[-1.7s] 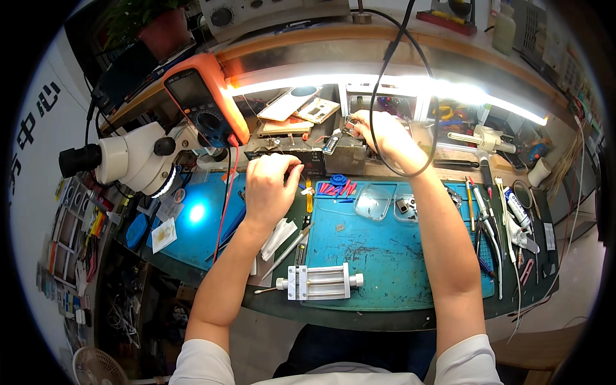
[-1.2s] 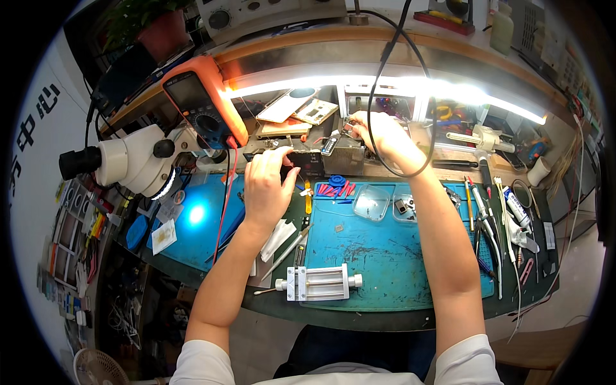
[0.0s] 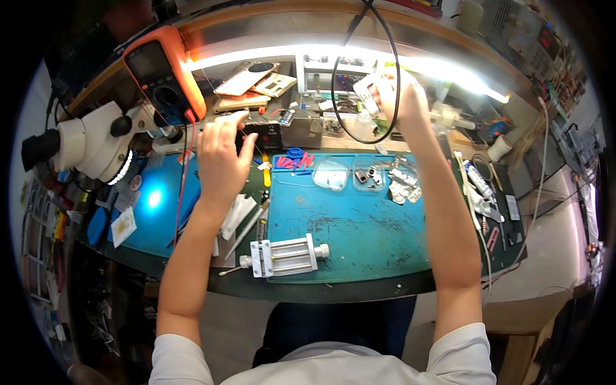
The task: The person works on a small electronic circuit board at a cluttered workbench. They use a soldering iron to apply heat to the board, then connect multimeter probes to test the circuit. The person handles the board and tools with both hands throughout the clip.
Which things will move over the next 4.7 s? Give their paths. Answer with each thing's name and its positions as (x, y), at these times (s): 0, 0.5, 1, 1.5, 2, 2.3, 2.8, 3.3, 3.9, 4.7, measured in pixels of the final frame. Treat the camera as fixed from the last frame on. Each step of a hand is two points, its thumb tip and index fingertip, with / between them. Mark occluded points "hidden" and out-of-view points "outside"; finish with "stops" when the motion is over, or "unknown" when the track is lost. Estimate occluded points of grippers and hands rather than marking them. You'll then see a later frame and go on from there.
small phone circuit board: (367, 94) (368, 252) (367, 248) (367, 248) (367, 248) (367, 248) (361, 261) (366, 241) stops
silver metal board vise: (284, 256) (284, 256) (284, 256) (284, 256) (283, 255) (278, 240) (287, 235) stops
left hand: (254, 136)/(248, 114) (251, 133)/(246, 112) (254, 136)/(256, 124) (296, 280)/(301, 207) (283, 287)/(290, 233) (282, 263)/(284, 214) (321, 278)/(327, 244) (352, 243)/(354, 227) (322, 197)/(321, 175) (292, 175)/(287, 157)
right hand: (378, 87)/(380, 86) (367, 232)/(356, 229) (434, 255)/(434, 246) (437, 256)/(439, 242) (394, 271)/(418, 241) (357, 271)/(387, 226) (363, 285)/(390, 230) (391, 277)/(414, 227) (368, 267)/(386, 218) (401, 69)/(399, 32)

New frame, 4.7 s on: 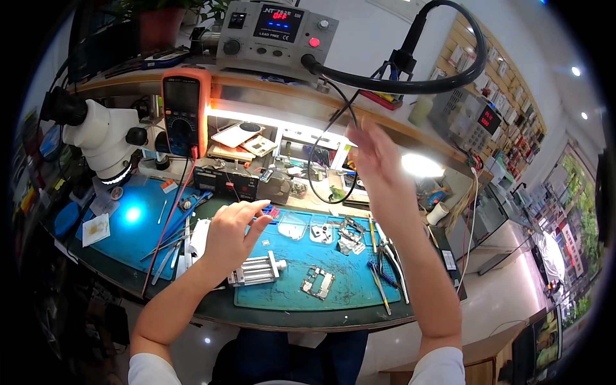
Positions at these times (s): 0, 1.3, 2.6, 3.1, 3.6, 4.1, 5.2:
blue and yellow soldering iron: hidden hidden hidden (459, 83) (445, 263) (384, 299) (340, 254)
thin solder wire: (229, 181) (229, 181) (229, 181) (229, 181) (234, 183) (228, 178) (257, 198)
left hand: (272, 219)/(267, 205) (271, 218)/(266, 194) (302, 56)/(337, 34) (304, 45)/(331, 22) (259, 230)/(259, 222) (256, 226)/(256, 221) (284, 274)/(288, 266)
right hand: (363, 154)/(367, 127) (393, 84)/(399, 92) (405, 70)/(410, 82) (472, 87)/(464, 86) (446, 271)/(446, 252) (374, 312)/(377, 300) (328, 290)/(331, 267)

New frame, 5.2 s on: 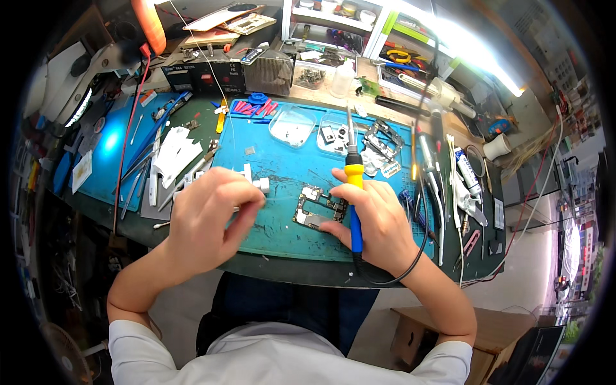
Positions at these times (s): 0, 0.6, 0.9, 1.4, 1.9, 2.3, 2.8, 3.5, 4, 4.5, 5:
blue and yellow soldering iron: (354, 175) (400, 248) (397, 242) (392, 244) (477, 253) (486, 252) (500, 242) (489, 170) (489, 174) (489, 168) (414, 254)
thin solder wire: (219, 89) hidden hidden hidden hidden (188, 86) (190, 75) (186, 95) (187, 98) (194, 93) (197, 93)
left hand: (258, 202)/(256, 194) (227, 233)/(230, 234) (239, 265)/(241, 262) (258, 226)/(259, 226) (271, 230)/(269, 229) (278, 235)/(274, 235) (283, 234)/(279, 234) (280, 240)/(277, 238) (282, 242)/(278, 239) (286, 241)/(282, 238) (303, 244)/(302, 240)
right hand: (330, 226)/(336, 194) (390, 271)/(399, 222) (380, 251)/(408, 225) (377, 243)/(399, 225) (479, 247)/(468, 233) (500, 254)/(485, 240) (499, 246)/(504, 221) (503, 153)/(489, 166) (506, 159)/(491, 170) (513, 176)/(483, 148) (411, 253)/(411, 239)

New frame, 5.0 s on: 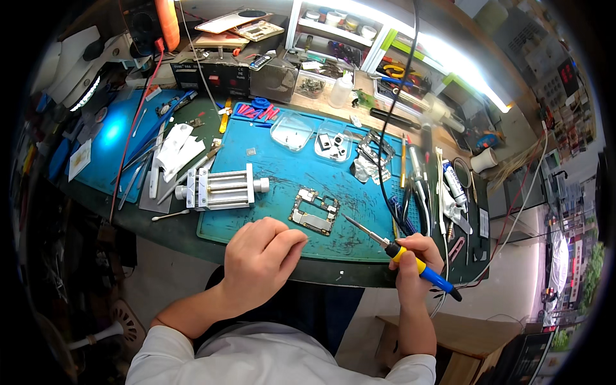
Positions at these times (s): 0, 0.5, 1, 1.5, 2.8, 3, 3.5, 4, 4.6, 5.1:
blue and yellow soldering iron: (402, 256) (402, 257) (512, 205) (493, 16) (517, 27) (499, 15) (535, 85) (400, 262) (400, 245) (398, 246)
thin solder wire: (207, 91) (201, 103) (227, 68) (222, 74) (223, 69) (222, 68) (215, 76) (215, 92) (212, 119) (214, 123)
left hand: (298, 243)/(298, 239) (290, 261)/(292, 256) (293, 244)/(296, 237) (299, 245)/(297, 239) (299, 247)/(298, 242) (299, 247)/(297, 241) (294, 245)/(295, 242) (304, 245)/(306, 240) (304, 251)/(309, 247) (304, 252)/(310, 246)
right hand: (399, 254)/(399, 242) (406, 253)/(399, 245) (519, 209)/(511, 189) (481, 10)/(482, 4) (500, 3)/(496, 14) (490, 4)/(486, 5) (541, 84)/(524, 74) (404, 248)/(396, 253) (403, 231)/(394, 238) (401, 234)/(391, 239)

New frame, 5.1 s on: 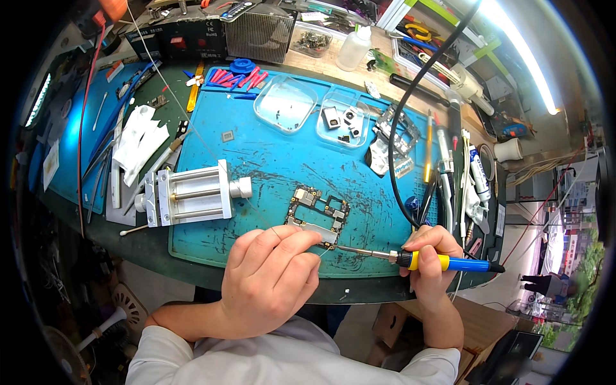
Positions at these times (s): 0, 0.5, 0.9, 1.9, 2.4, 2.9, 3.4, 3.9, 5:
right hand: (422, 246)/(408, 249) (419, 247)/(407, 249) (419, 249)/(407, 249) (418, 249)/(407, 250) (418, 249)/(407, 250) (418, 250)/(408, 250) (417, 250)/(407, 249) (416, 251)/(407, 250) (416, 260)/(407, 256)

